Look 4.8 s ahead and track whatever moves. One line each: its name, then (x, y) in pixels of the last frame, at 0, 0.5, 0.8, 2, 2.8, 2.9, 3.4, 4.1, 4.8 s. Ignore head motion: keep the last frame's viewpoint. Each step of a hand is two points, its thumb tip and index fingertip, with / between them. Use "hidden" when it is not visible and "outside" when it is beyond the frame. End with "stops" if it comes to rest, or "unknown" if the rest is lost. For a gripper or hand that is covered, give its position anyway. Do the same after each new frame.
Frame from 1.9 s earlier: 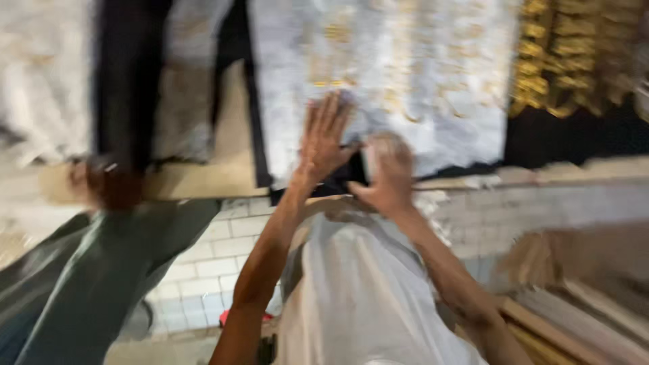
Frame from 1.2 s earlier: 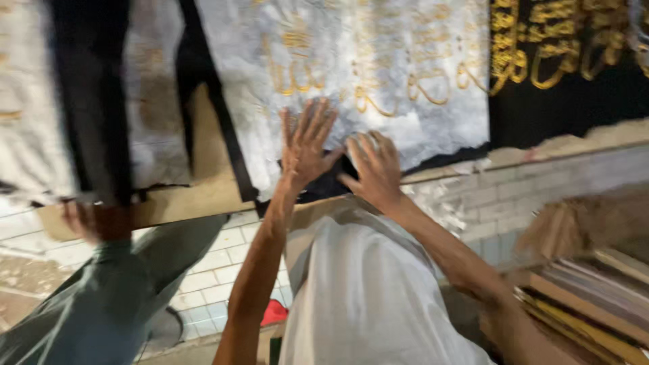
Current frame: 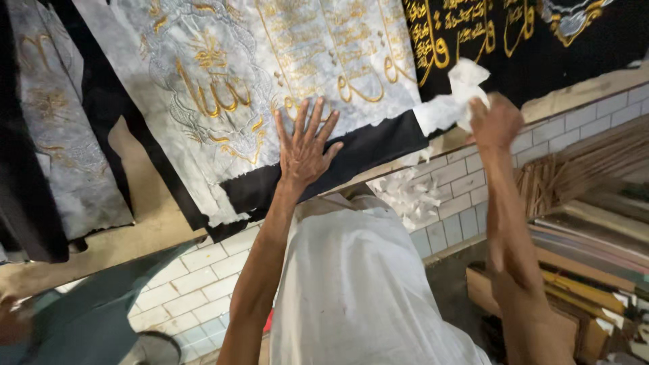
torn white backing paper strip: (458, 96) (509, 194) (478, 228) hidden hidden hidden hidden hidden hidden
left hand: (341, 146)/(337, 112) (335, 138)/(328, 105) (305, 133)/(278, 101) (219, 63)/outside (258, 31)/outside (259, 24)/outside (252, 33)/outside (248, 36)/outside (242, 35)/outside
right hand: (469, 98)/(481, 108) (528, 194)/(536, 194) (441, 144)/(446, 125) (176, 26)/(175, 12) outside outside outside outside outside

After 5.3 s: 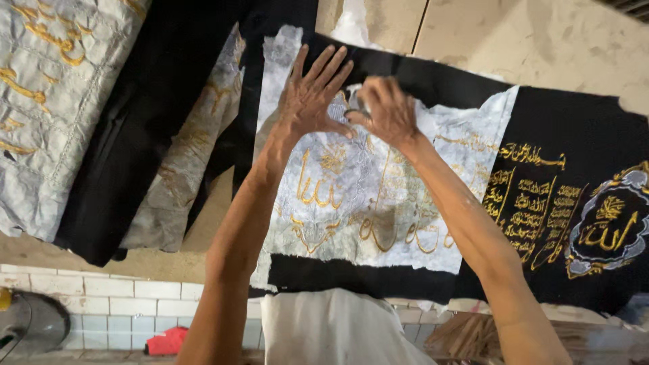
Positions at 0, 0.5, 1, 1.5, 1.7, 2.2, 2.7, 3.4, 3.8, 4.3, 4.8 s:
crumpled white backing paper piece: (359, 98) (394, 137) (409, 152) (406, 149) (412, 154) (423, 153) (503, 135) (483, 127) (551, 115) (556, 98) outside
long white backing paper strip: (268, 117) (268, 117) (268, 117) (268, 117) (305, 135) (252, 154) stops
left hand: (348, 141)/(348, 61) (347, 141)/(349, 59) (346, 139)/(347, 59) (358, 149)/(375, 142) (352, 147)/(357, 151) (333, 166)/(331, 126) (317, 166)/(303, 120) (415, 153)/(420, 116) (409, 159)/(416, 122) stops
right hand: (343, 121)/(362, 98) (382, 147)/(398, 146) (401, 164)/(406, 142) (393, 142)/(385, 141) (398, 139)/(390, 142) (402, 152)/(401, 141) (472, 123)/(486, 114) (431, 117)/(435, 109) (520, 101)/(519, 105) (509, 80)/(520, 91) outside

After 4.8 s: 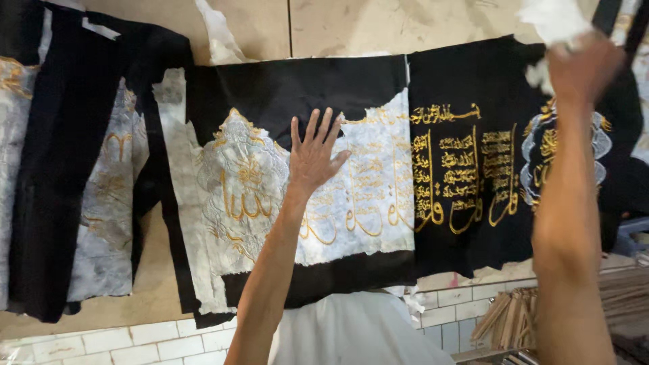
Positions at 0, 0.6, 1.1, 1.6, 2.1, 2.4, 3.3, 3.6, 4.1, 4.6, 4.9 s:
crumpled white backing paper piece: (553, 30) (490, 317) hidden hidden hidden hidden hidden hidden hidden hidden hidden
narrow white backing paper strip: hidden hidden (402, 71) (399, 75) (409, 92) (405, 101) (409, 28) (437, 82) hidden hidden hidden
left hand: (348, 155)/(338, 119) (372, 139)/(361, 101) (382, 150)/(361, 93) (380, 154)/(360, 95) (381, 154)/(361, 96) (380, 151)/(380, 115) (387, 153)/(402, 149) (395, 146)/(410, 137) (402, 141)/(393, 100) (303, 149)/(290, 126) (232, 184)/(192, 166)
right hand: (562, 48)/(567, 48) (471, 213)/(471, 203) (384, 112)/(385, 107) (385, 112)/(389, 108) (410, 108)/(410, 106) (412, 97)/(417, 90) outside/(426, 0) (472, 38)/(481, 36) (412, 48)/(416, 38) (440, 203)/(438, 198) (348, 171)/(346, 161)

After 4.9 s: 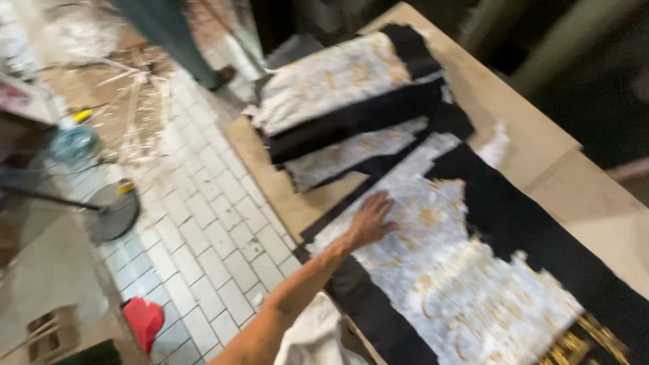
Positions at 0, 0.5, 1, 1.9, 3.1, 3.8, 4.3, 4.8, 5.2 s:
long white backing paper strip: (390, 188) (405, 183) (446, 160) (436, 218) (401, 202) (379, 212) (345, 264) (335, 267) outside
left hand: (401, 224)/(398, 192) (416, 205)/(411, 165) (447, 183)/(455, 167) (437, 184)/(446, 178) (429, 190)/(444, 169) (401, 210)/(415, 192) (404, 223)/(414, 194) (398, 233)/(410, 207) (384, 229)/(398, 214)
right hand: (477, 308)/(481, 301) (422, 267)/(431, 255) (461, 161)/(468, 158) (429, 231)/(436, 233) (401, 215)/(403, 202) (374, 222)/(383, 212) (350, 296)/(360, 286) (345, 272)/(350, 269) outside

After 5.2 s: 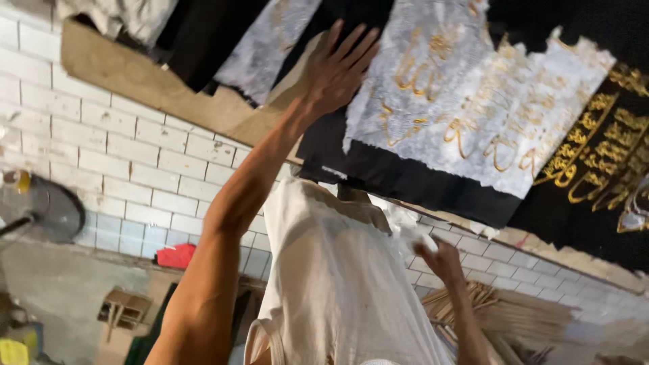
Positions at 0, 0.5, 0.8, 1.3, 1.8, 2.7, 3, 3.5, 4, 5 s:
small white backing paper scrap: hidden (365, 127) (362, 129) (362, 115) (361, 112) (365, 102) (394, 107) (395, 131) hidden hidden
left hand: (364, 71)/(379, 42) (348, 120)/(360, 84) (354, 140)/(353, 89) (347, 158)/(350, 94) (347, 158)/(353, 93) (359, 144)/(353, 94) (358, 146)/(353, 94) (370, 149)/(383, 74) (364, 129)/(362, 78) (349, 156)/(349, 96)
right hand: (413, 245)/(426, 233) (369, 172)/(377, 142) (357, 154)/(363, 123) (367, 122)/(365, 116) (366, 122)/(368, 122) (365, 114)/(371, 116) (393, 86)/(405, 96) (399, 105)/(412, 113) (430, 270)/(438, 268) (361, 120)/(364, 104)

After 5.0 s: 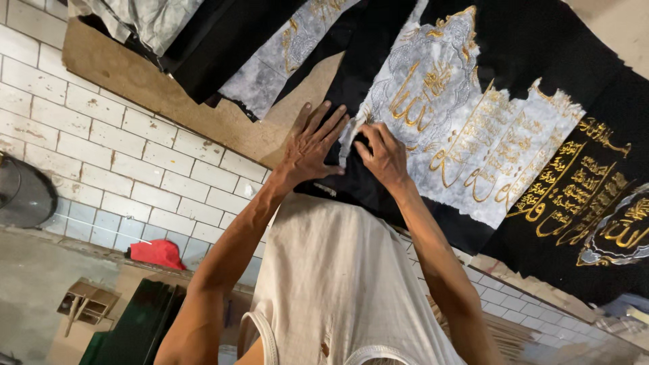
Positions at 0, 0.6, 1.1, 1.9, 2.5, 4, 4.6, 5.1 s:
thin white backing paper scrap: (351, 137) (374, 93) (423, 208) hidden hidden hidden hidden hidden
pointed white backing paper scrap: (417, 12) (417, 12) (417, 12) (424, 12) (360, 105) hidden hidden hidden
left hand: (339, 172)/(346, 116) (341, 184)/(343, 112) (354, 165)/(351, 104) outside outside (349, 121)/(343, 94) (378, 170)/(388, 144) (377, 159)/(396, 137)
right hand: (355, 140)/(359, 126) (385, 76)/(382, 75) (427, 201)/(429, 208) (417, 13)/(422, 8) (357, 112)/(359, 114) (437, 231)/(438, 220) (429, 219)/(446, 205) (399, 171)/(405, 157)

